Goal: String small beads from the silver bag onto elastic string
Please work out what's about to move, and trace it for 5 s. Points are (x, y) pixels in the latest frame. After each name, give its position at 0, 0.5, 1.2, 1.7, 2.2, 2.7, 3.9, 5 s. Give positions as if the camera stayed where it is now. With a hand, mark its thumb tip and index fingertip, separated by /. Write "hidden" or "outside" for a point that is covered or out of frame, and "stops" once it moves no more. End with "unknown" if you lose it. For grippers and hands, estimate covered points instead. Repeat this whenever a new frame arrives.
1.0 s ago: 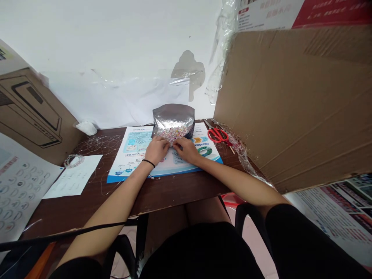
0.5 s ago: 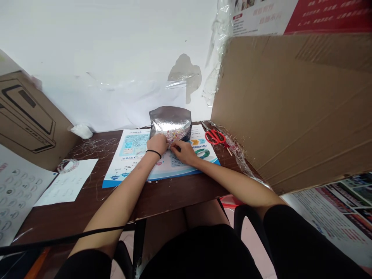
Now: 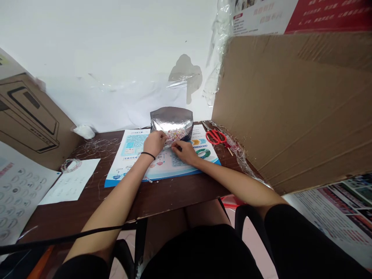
left hand: (167, 138)/(167, 140) (168, 149)/(168, 148) (168, 150)/(169, 148) (169, 150)/(169, 149) (170, 150)/(169, 149) (170, 149)/(170, 149) (170, 149)/(169, 149) (168, 148)/(169, 153)

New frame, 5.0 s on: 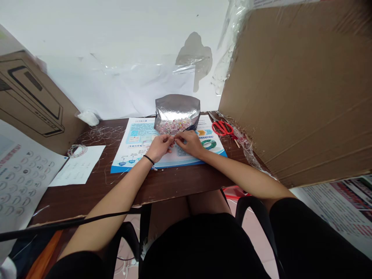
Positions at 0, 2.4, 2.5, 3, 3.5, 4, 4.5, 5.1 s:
left hand: (173, 137)/(174, 141) (161, 124)/(165, 120) (166, 131)/(171, 125) (160, 133)/(163, 137) (136, 122)/(142, 126) (171, 136)/(174, 137) (184, 147)/(185, 148) (164, 128)/(170, 124)
right hand: (176, 140)/(174, 139) (179, 142)/(178, 142) (179, 141)/(178, 141) (183, 139)/(182, 140) (189, 139)/(191, 141) (179, 128)/(172, 139) (182, 128)/(179, 131) (197, 117)/(195, 120)

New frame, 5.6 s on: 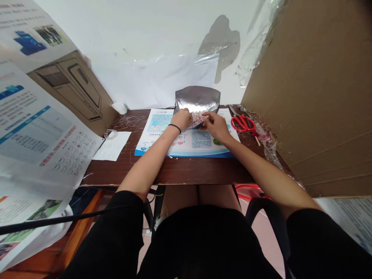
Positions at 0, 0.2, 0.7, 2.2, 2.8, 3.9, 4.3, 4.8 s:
left hand: (191, 119)/(192, 121) (189, 118)/(192, 118) (188, 131)/(190, 128) (189, 133)/(190, 129) (190, 133)/(188, 131) stops
right hand: (204, 118)/(201, 117) (201, 122)/(200, 122) (196, 127)/(191, 125) (195, 130)/(193, 130) (194, 133)/(193, 136) stops

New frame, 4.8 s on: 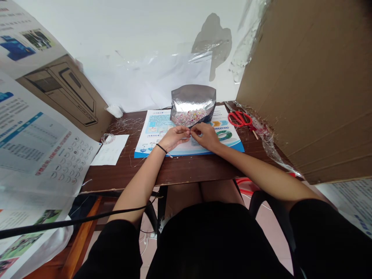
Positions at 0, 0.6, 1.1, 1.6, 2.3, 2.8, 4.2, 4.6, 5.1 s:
left hand: (190, 133)/(188, 131) (190, 132)/(189, 132) (180, 121)/(177, 125) (180, 122)/(180, 124) (189, 122)/(191, 122) (190, 117)/(189, 120) (192, 129)/(191, 127) stops
right hand: (191, 132)/(192, 134) (191, 132)/(189, 132) (194, 131)/(192, 132) (195, 129)/(195, 132) (195, 127)/(193, 129) (199, 121)/(198, 121) (196, 127)/(195, 128) stops

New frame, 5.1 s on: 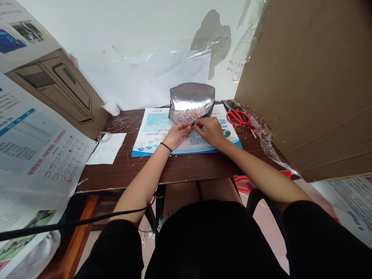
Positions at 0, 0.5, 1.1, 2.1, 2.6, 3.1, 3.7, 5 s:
left hand: (192, 128)/(190, 125) (192, 127)/(191, 126) (193, 126)/(193, 127) (190, 123)/(188, 131) (157, 120)/(160, 121) (130, 117)/(137, 119) (191, 125)/(192, 128) unknown

